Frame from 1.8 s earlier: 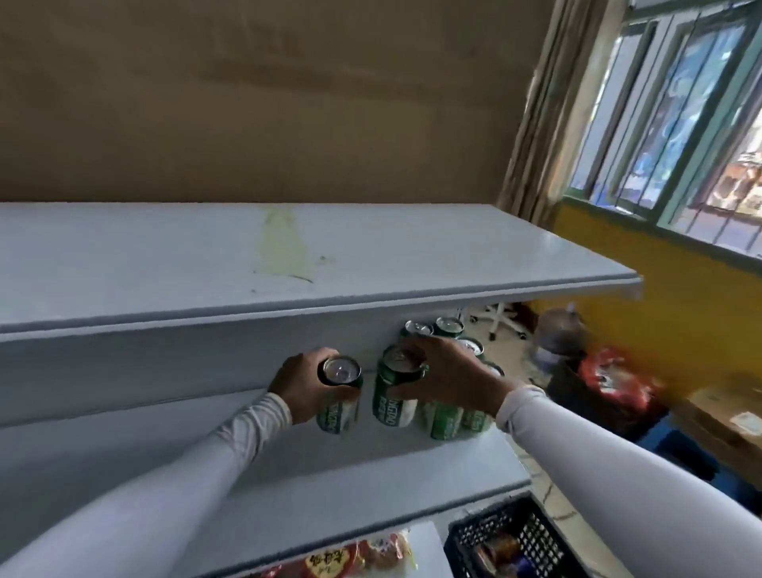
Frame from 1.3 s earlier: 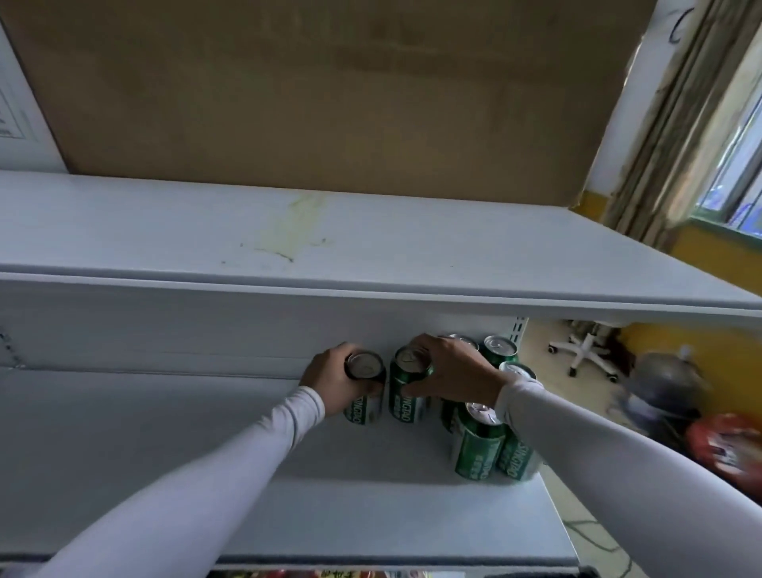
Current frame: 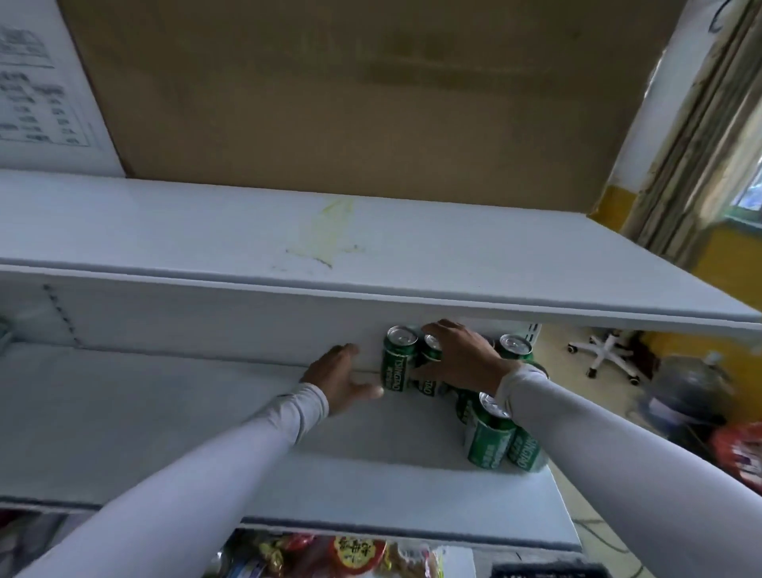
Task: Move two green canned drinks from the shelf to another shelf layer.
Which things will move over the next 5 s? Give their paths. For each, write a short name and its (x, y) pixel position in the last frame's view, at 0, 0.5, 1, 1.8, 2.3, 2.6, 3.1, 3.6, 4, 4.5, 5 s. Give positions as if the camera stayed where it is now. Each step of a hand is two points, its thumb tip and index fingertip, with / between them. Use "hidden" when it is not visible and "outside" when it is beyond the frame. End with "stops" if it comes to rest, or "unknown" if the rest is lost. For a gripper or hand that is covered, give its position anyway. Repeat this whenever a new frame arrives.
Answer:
left hand: (382, 389)/(357, 348) (64, 519)/(34, 454) outside outside outside outside outside outside outside outside outside
right hand: (411, 372)/(422, 333) (118, 463)/(134, 391) outside outside outside outside outside outside outside outside outside

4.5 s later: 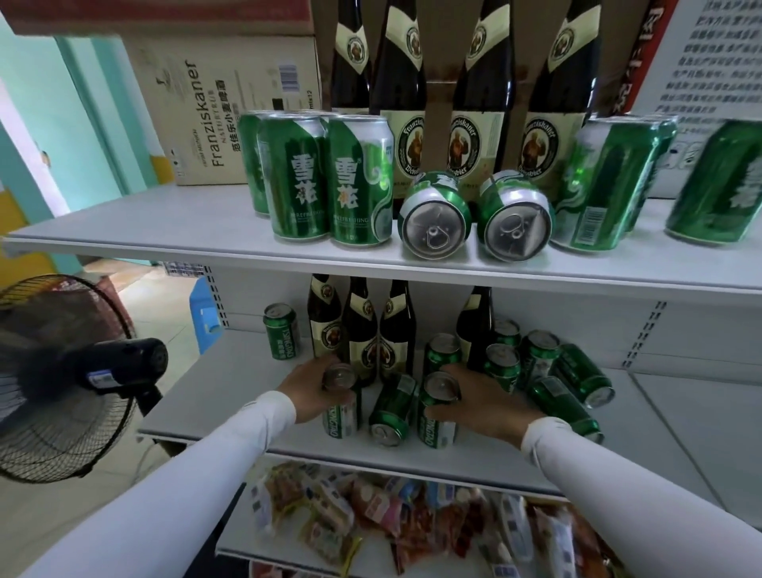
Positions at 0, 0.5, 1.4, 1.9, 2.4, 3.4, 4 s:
green drink can: (341, 402) (340, 394) outside outside outside outside outside
green drink can: (439, 410) (446, 404) outside hidden outside outside outside
left hand: (353, 397)/(345, 367) (362, 391)/(350, 367) outside outside outside outside outside
right hand: (423, 410)/(434, 377) (429, 403)/(446, 377) outside unknown

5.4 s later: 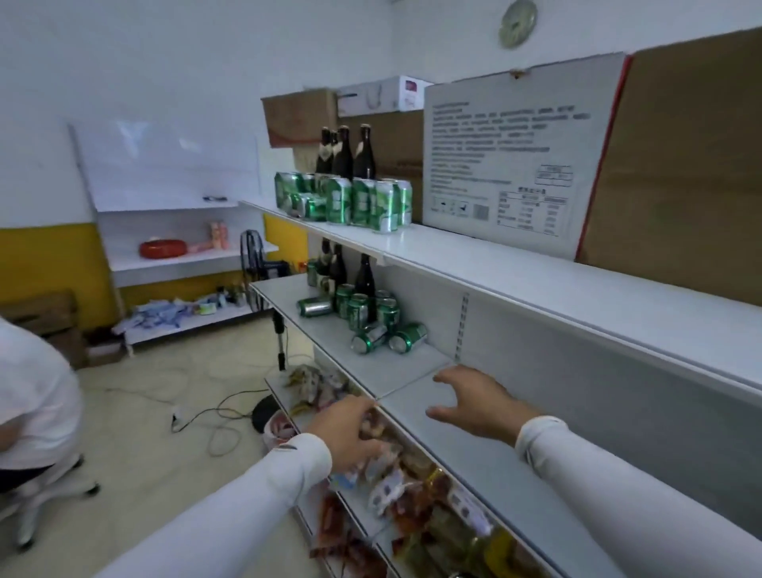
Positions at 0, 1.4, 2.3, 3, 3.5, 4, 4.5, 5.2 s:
green drink can: (316, 306) (316, 306) (311, 300) (311, 302) (311, 302) (302, 295) (301, 336) outside
green drink can: (358, 312) hidden (354, 311) (344, 311) (345, 313) (321, 295) (306, 344) outside
left hand: (390, 442)/(376, 402) (287, 301)/(293, 292) (305, 291)/(312, 288) (308, 294)/(319, 290) (311, 297)/(320, 291) (302, 293)/(312, 288) (293, 332)/(319, 334) outside
right hand: (425, 407)/(433, 372) (315, 294)/(326, 292) (337, 300)/(366, 298) (335, 301)/(349, 305) (333, 306)/(354, 305) (316, 288)/(330, 289) (306, 331)/(322, 342) outside

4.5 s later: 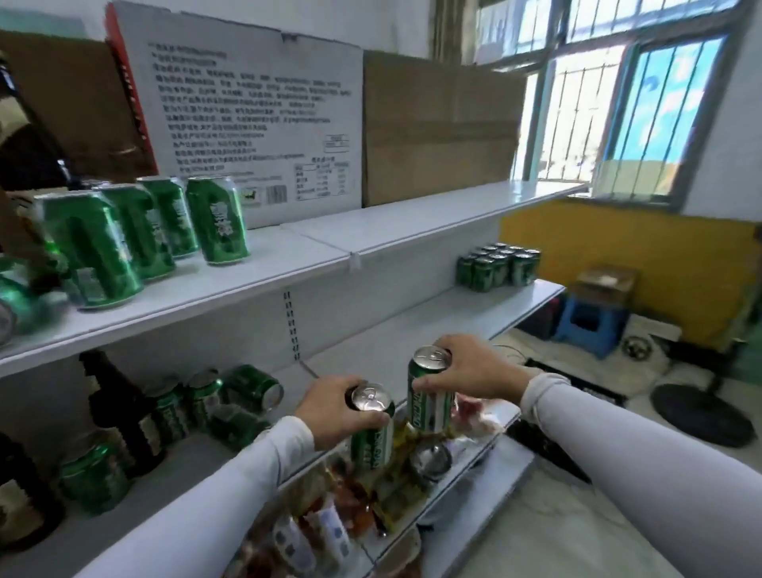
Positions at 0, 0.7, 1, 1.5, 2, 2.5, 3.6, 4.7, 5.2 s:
green drink can: (370, 427) (610, 345) (595, 304) (530, 280) (518, 278) (507, 281) stops
green drink can: (430, 390) (671, 336) (642, 296) (555, 267) (530, 266) (519, 274) stops
left hand: (391, 418)/(377, 398) (638, 335)/(619, 322) (617, 293)/(598, 285) (547, 269)/(533, 265) (537, 264)/(519, 267) (522, 268)/(507, 265) (518, 279)/(489, 275) (314, 517)/(259, 523) (151, 488)/(92, 480)
right hand: (412, 386)/(431, 369) (661, 322)/(678, 316) (635, 282)/(642, 280) (557, 259)/(554, 253) (542, 258)/(524, 254) (528, 267)/(516, 261) (516, 261)/(496, 254) (282, 471)/(226, 450) (205, 434)/(190, 416)

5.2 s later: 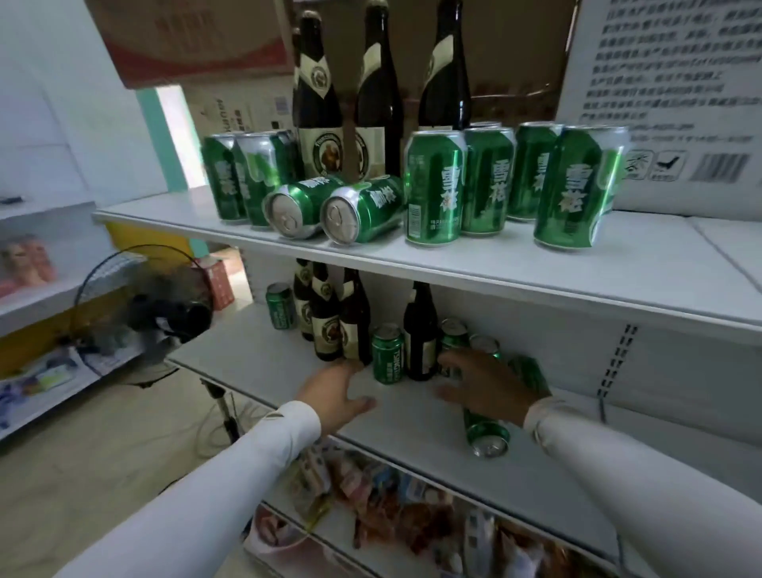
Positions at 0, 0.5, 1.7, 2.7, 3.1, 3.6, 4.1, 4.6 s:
green drink can: (387, 354) (389, 355) (388, 373) (477, 426) outside hidden outside outside
green drink can: (485, 349) (486, 366) (486, 346) (590, 471) outside hidden hidden outside
left hand: (377, 395)/(363, 358) (385, 349)/(387, 326) (391, 372)/(399, 337) (490, 441)/(485, 411) outside unknown
right hand: (432, 392)/(437, 366) (471, 363)/(490, 340) (469, 345)/(480, 317) (547, 462)/(586, 422) outside unknown

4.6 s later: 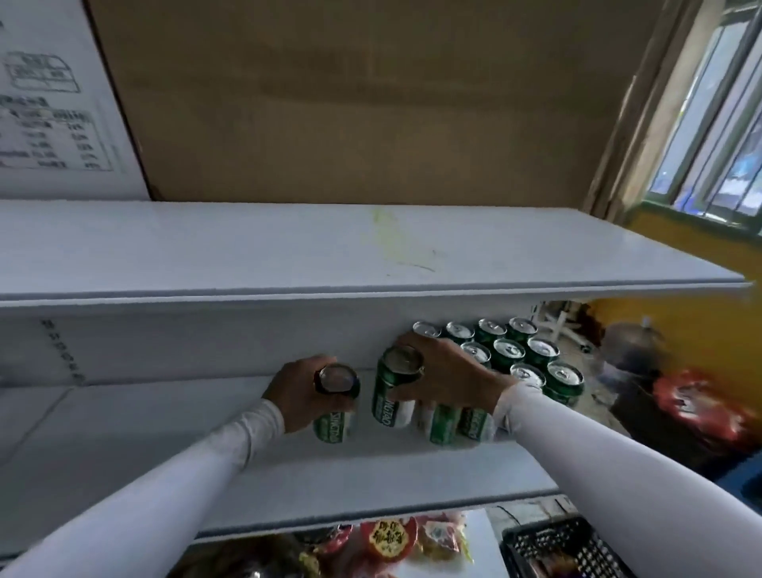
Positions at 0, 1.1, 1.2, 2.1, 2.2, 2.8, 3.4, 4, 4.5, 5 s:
green drink can: (335, 404) (355, 361) (357, 359) (358, 354) (358, 354) (358, 354) hidden hidden hidden hidden
green drink can: (396, 386) (388, 354) (388, 355) (392, 353) (388, 354) (388, 354) hidden hidden hidden hidden
left hand: (356, 402)/(341, 380) (372, 354)/(353, 334) (372, 352)/(354, 332) (341, 396)/(316, 355) (325, 415)/(297, 371) outside outside outside outside outside
right hand: (390, 393)/(391, 350) (387, 360)/(388, 323) (386, 360)/(386, 325) (386, 364)/(388, 327) (375, 375)/(371, 334) outside outside outside outside outside

